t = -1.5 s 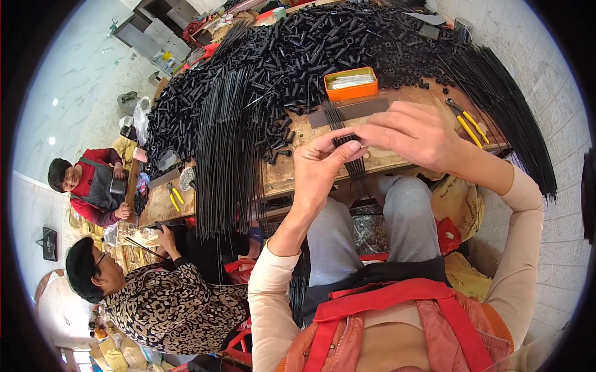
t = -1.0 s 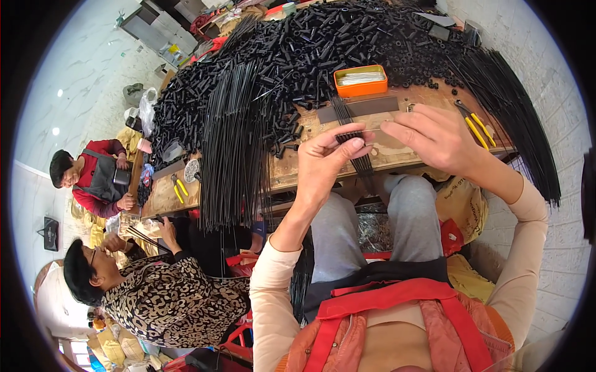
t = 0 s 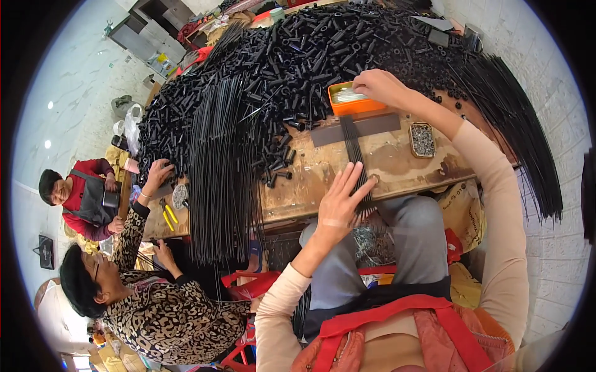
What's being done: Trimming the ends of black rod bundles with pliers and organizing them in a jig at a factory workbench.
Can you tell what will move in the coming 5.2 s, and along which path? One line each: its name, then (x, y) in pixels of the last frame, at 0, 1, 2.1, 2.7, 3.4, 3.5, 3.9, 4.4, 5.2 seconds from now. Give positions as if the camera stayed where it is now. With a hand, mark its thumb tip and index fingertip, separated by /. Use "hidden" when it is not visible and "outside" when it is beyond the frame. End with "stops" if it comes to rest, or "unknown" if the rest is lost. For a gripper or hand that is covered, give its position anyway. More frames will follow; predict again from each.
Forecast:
bundle of black rods: (358, 172) (361, 176) (360, 172) (367, 202) (367, 208) (367, 209) (367, 212) stops
thin metal wire: (361, 200) (358, 228) (362, 219) (381, 291) (374, 301) (373, 303) (368, 309) (354, 317) (354, 318)
thin metal wire: hidden (365, 112) (352, 111) (356, 115) (361, 119) (356, 119) (357, 120) (353, 122) (352, 122)
left hand: (367, 205)/(374, 178) (371, 203)/(377, 169) (374, 204)/(378, 170) (353, 204)/(380, 176) unknown
right hand: (359, 91)/(356, 88) (384, 118)/(370, 110) (363, 115)/(360, 112) (361, 92)/(359, 90) (375, 117)/(371, 117) (375, 118)/(371, 117) (373, 119)/(374, 116) (377, 120)/(361, 116) (376, 121)/(363, 116)

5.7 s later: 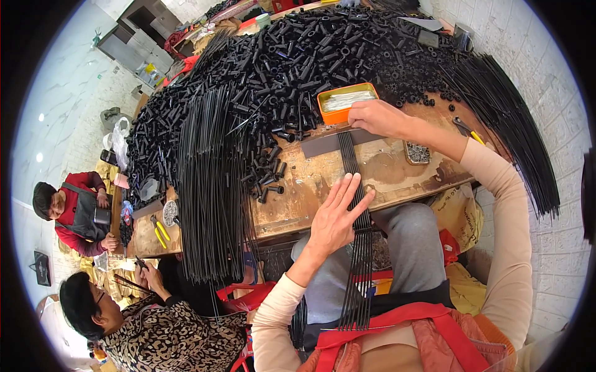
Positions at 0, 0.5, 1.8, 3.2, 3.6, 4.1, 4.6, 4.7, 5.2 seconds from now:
bundle of black rods: (362, 228) hidden (429, 246) (368, 237) (373, 252) (369, 240) (369, 246) (366, 248) (393, 336)
thin metal wire: (359, 328) hidden hidden (360, 224) (370, 235) (363, 231) (360, 232) (360, 233) hidden
thin metal wire: (343, 130) (342, 131) hidden (356, 219) (366, 230) (359, 227) (357, 229) (357, 229) hidden
slim black plastic cap: hidden hidden hidden hidden hidden hidden hidden (285, 149) (377, 368)
right hand: (357, 125)/(354, 124) (360, 124)/(360, 124) (472, 273)/(419, 256) (373, 263)/(367, 269) (369, 255)/(370, 249) (360, 245)/(363, 242) (361, 247)/(362, 243) (362, 248)/(359, 246) (370, 296)/(368, 293)

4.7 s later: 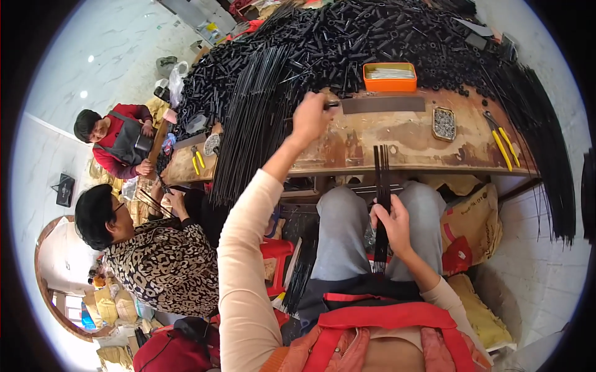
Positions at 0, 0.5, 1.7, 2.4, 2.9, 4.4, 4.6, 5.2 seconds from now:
bundle of black rods: (383, 206) (385, 305) (381, 318) (379, 322) (378, 318) (378, 313) stops
thin metal wire: (380, 191) hidden (360, 239) (368, 238) (366, 233) (362, 225) (361, 228) (358, 229)
thin metal wire: (378, 186) hidden (360, 234) (368, 234) (367, 228) (363, 220) stops
slim black plastic cap: (331, 104) (358, 271) (329, 218) (344, 231) (341, 227) (342, 220) stops
black plastic sleeve: hidden (333, 282) (313, 233) (316, 244) (314, 238) (312, 232) (314, 238) (318, 234)
left hand: (339, 117)/(330, 112) (400, 273)/(419, 262) (320, 219)/(327, 214) (337, 237)/(343, 223) (337, 232)/(342, 221) (335, 227)/(341, 215) (341, 236)/(344, 220) (339, 236)/(346, 219)
right hand: (379, 205)/(377, 204) (374, 252)/(374, 249) (358, 268)/(362, 266) (363, 269)/(365, 268) (361, 266)/(364, 263) (356, 257)/(361, 255) stops

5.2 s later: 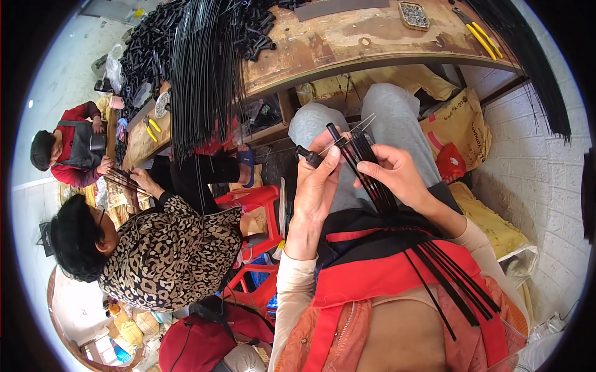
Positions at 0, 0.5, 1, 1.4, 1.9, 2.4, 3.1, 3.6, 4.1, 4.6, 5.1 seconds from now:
thin metal wire: (352, 139) (356, 138) (350, 142) (346, 142) (361, 150) (371, 149) stops
thin metal wire: (352, 132) (356, 133) (350, 136) (347, 137) (361, 145) (369, 145) stops
slim black plastic cap: (335, 134) (337, 134) (334, 137) (333, 137) (344, 148) (357, 149) (359, 151) (360, 146) (362, 148) (356, 152) (358, 152)
black plastic sleeve: (309, 155) (317, 153) (313, 159) (312, 161) (325, 165) (339, 170) (351, 135) (350, 126) (354, 130) (345, 136) (347, 136)
left hand: (334, 151)/(335, 132) (332, 147)/(345, 137) (333, 153)/(339, 141) (333, 153)/(337, 142) (341, 162)/(352, 148) (355, 164)/(366, 145) (359, 147)/(359, 128) (356, 138)/(347, 119) (363, 145)/(354, 127) (354, 148)/(329, 132) (360, 167)/(325, 137)
right hand: (362, 167)/(358, 167) (363, 164)/(356, 163) (361, 164)/(355, 169) (360, 165)/(356, 169) (367, 173)/(360, 170) (375, 176)/(364, 171) (376, 172)/(367, 167) (378, 170)/(369, 167) (380, 170)/(372, 168) (373, 173)/(362, 166) (377, 171)/(365, 167)

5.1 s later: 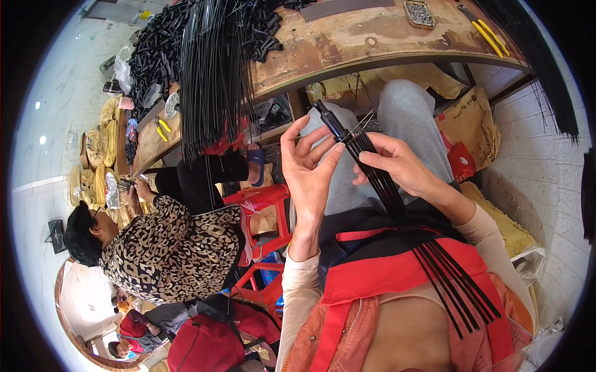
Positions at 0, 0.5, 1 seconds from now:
left hand: (343, 150)/(305, 119) (342, 152)/(330, 145) (343, 150)/(319, 121)

